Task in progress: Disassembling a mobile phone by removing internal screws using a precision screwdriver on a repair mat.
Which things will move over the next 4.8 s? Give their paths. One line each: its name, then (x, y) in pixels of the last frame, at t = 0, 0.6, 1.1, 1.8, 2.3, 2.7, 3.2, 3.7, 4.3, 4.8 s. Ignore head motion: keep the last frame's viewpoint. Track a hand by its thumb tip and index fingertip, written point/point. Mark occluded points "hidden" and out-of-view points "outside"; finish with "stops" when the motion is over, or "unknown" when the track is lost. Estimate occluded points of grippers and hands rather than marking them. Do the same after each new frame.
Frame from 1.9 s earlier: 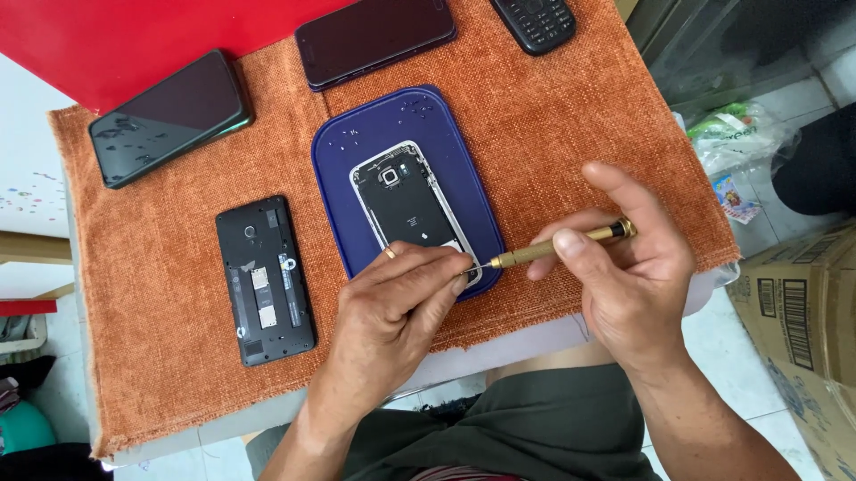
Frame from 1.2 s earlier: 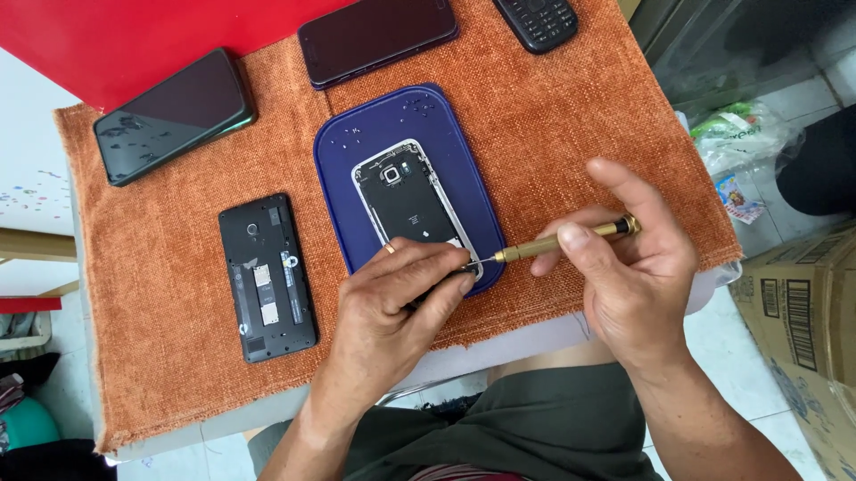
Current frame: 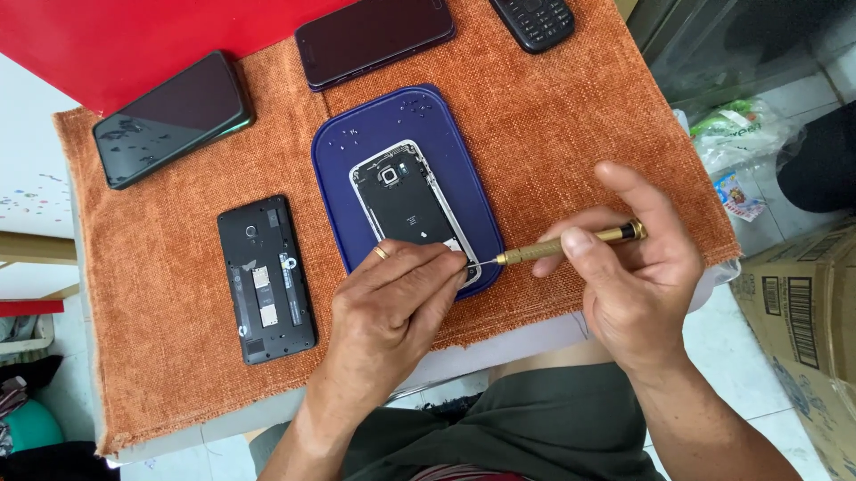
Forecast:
gold precision screwdriver: (558, 247) (551, 259) (541, 255) (531, 255) (511, 244) (507, 244) (492, 252) (477, 252) (468, 261) (459, 254)
left hand: (467, 276)/(466, 258) (462, 274)/(461, 254) (460, 275)/(456, 258) (429, 315)/(418, 297) (426, 316)/(412, 298) (427, 317)/(416, 299) (427, 320)/(416, 302) (428, 322)/(416, 304) (429, 333)/(413, 291) (432, 330)/(415, 293)
right hand: (571, 236)/(598, 167) (560, 253)/(591, 190) (545, 252)/(587, 181) (517, 239)/(513, 177) (498, 232)/(478, 177) (491, 233)/(461, 186) (476, 249)/(441, 202) (470, 257)/(428, 215) (476, 268)/(420, 233) (460, 269)/(402, 217)

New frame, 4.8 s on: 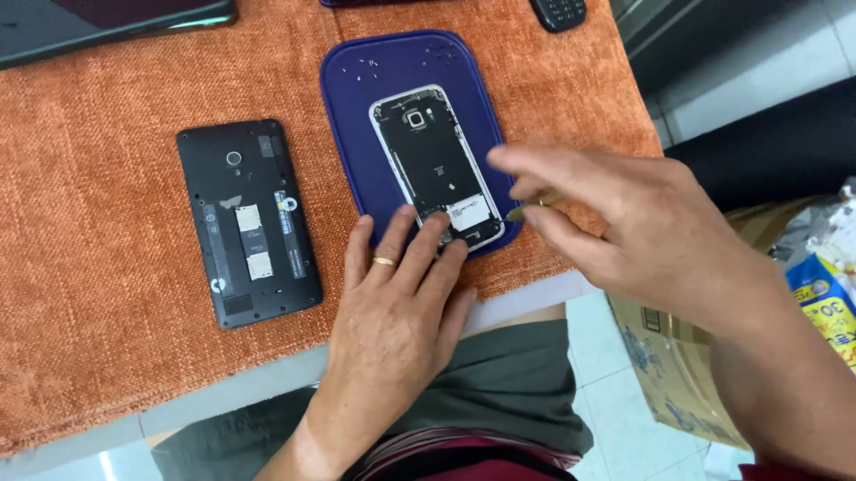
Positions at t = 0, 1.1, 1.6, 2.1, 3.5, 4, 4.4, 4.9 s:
gold precision screwdriver: (546, 199) (531, 217) hidden hidden (541, 194) (561, 178) (555, 187) (528, 216)
left hand: (473, 285)/(460, 246) (472, 282)/(464, 248) (477, 287)/(471, 252) (459, 420)/(449, 433) (453, 386)/(434, 367) unknown
right hand: (529, 218)/(496, 155) (531, 198)/(503, 168) (543, 193)/(509, 164) (546, 197)/(520, 163) (538, 206)/(515, 168) (535, 235)/(528, 180) (507, 325)/(509, 197) (530, 210)/(509, 182)

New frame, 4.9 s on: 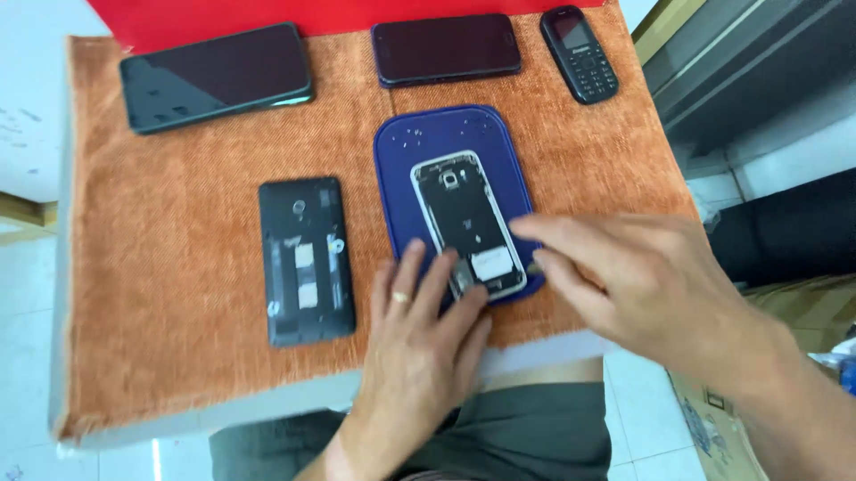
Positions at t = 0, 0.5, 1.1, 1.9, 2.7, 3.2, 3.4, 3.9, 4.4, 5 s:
gold precision screwdriver: (536, 267) (565, 262) (568, 263) (577, 262) (539, 280) (536, 277) (535, 276) (536, 274) (551, 275) hidden
left hand: (485, 320)/(483, 294) (474, 319)/(468, 286) (476, 322)/(469, 280) (475, 321)/(470, 284) (478, 320)/(439, 265) (494, 336)/(463, 262) stops
right hand: (539, 261)/(519, 236) (558, 257)/(526, 222) (560, 260)/(526, 221) (558, 259)/(532, 237) (552, 268)/(527, 251) (541, 276)/(515, 248) (544, 279)/(502, 244) (536, 266)/(523, 233) (557, 281)/(513, 242) (546, 254)/(537, 230)

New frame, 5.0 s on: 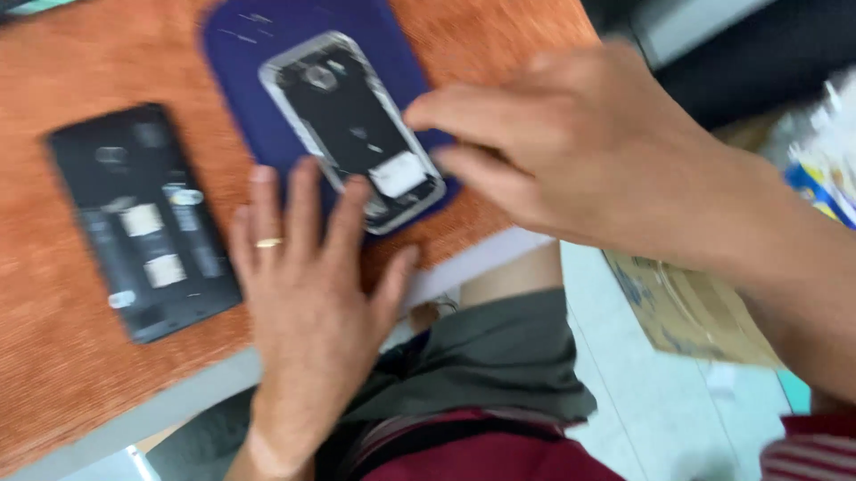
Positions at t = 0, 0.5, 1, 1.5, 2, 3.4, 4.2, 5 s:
gold precision screwdriver: hidden hidden hidden (491, 120) (441, 168) (444, 173) (434, 180) (439, 172)
left hand: (416, 249)/(359, 185) (415, 245)/(359, 182) (415, 245)/(361, 183) (411, 247)/(359, 184) (412, 249)/(357, 183) (383, 234)/(361, 231) (400, 238)/(362, 202) (393, 240)/(353, 195)
right hand: (446, 140)/(426, 109) (432, 136)/(426, 124) (437, 156)/(385, 121) (432, 177)/(460, 49) (439, 142)/(419, 112) (453, 150)/(434, 123) (438, 152)/(412, 129) (437, 165)/(390, 137)

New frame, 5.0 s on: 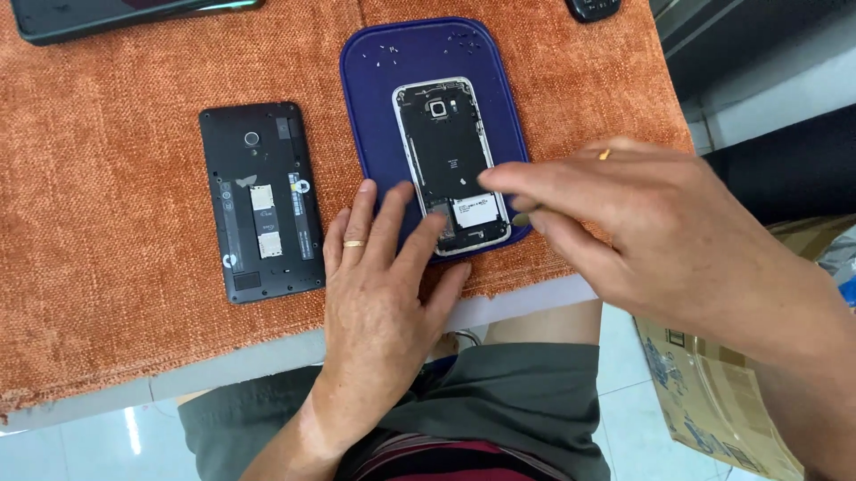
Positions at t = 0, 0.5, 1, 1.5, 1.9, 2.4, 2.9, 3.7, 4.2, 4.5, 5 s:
gold precision screwdriver: (532, 212) (524, 220) (525, 221) (519, 221) (524, 219) (531, 217) (539, 214) (525, 216) (553, 204) stops
left hand: (464, 262)/(440, 215) (493, 285)/(444, 190) (492, 287)/(440, 196) (490, 286)/(441, 196) (492, 285)/(447, 199) (490, 283)/(440, 201) (494, 279)/(445, 196) (489, 284)/(443, 196) stops
right hand: (532, 205)/(497, 174) (530, 213)/(512, 153) (537, 221)/(494, 167) (516, 197)/(515, 168) (515, 197)/(509, 150) (550, 215)/(491, 160) (544, 215)/(498, 161) (533, 198)/(516, 152) (555, 226)/(500, 118) (539, 223)/(497, 140) (526, 198)/(515, 155)

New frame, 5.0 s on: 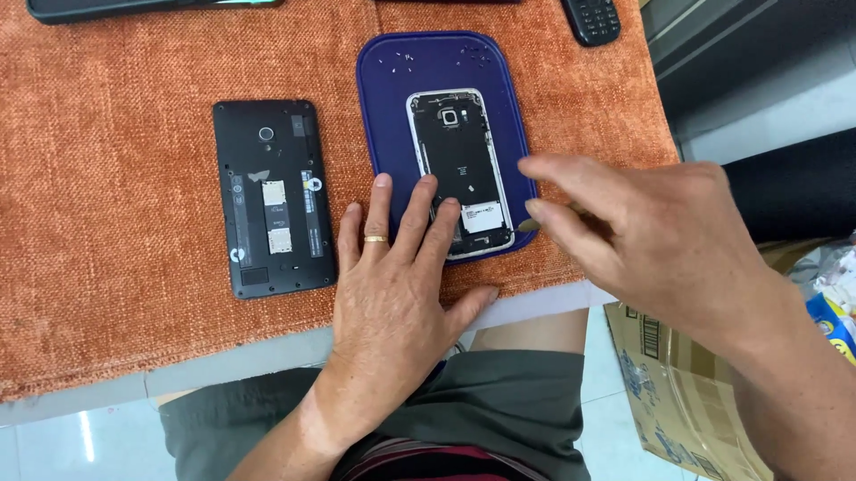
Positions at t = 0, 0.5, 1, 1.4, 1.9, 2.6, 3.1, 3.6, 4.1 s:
gold precision screwdriver: (564, 214) (537, 223) (547, 219) stops
right hand: (539, 205)/(531, 164) (548, 220)/(493, 178) (552, 229)/(507, 169) (557, 225)/(510, 172) (549, 207)/(533, 167) (558, 221)/(525, 170) (547, 208)/(531, 170) (553, 205)/(535, 161) (548, 212)/(539, 167)

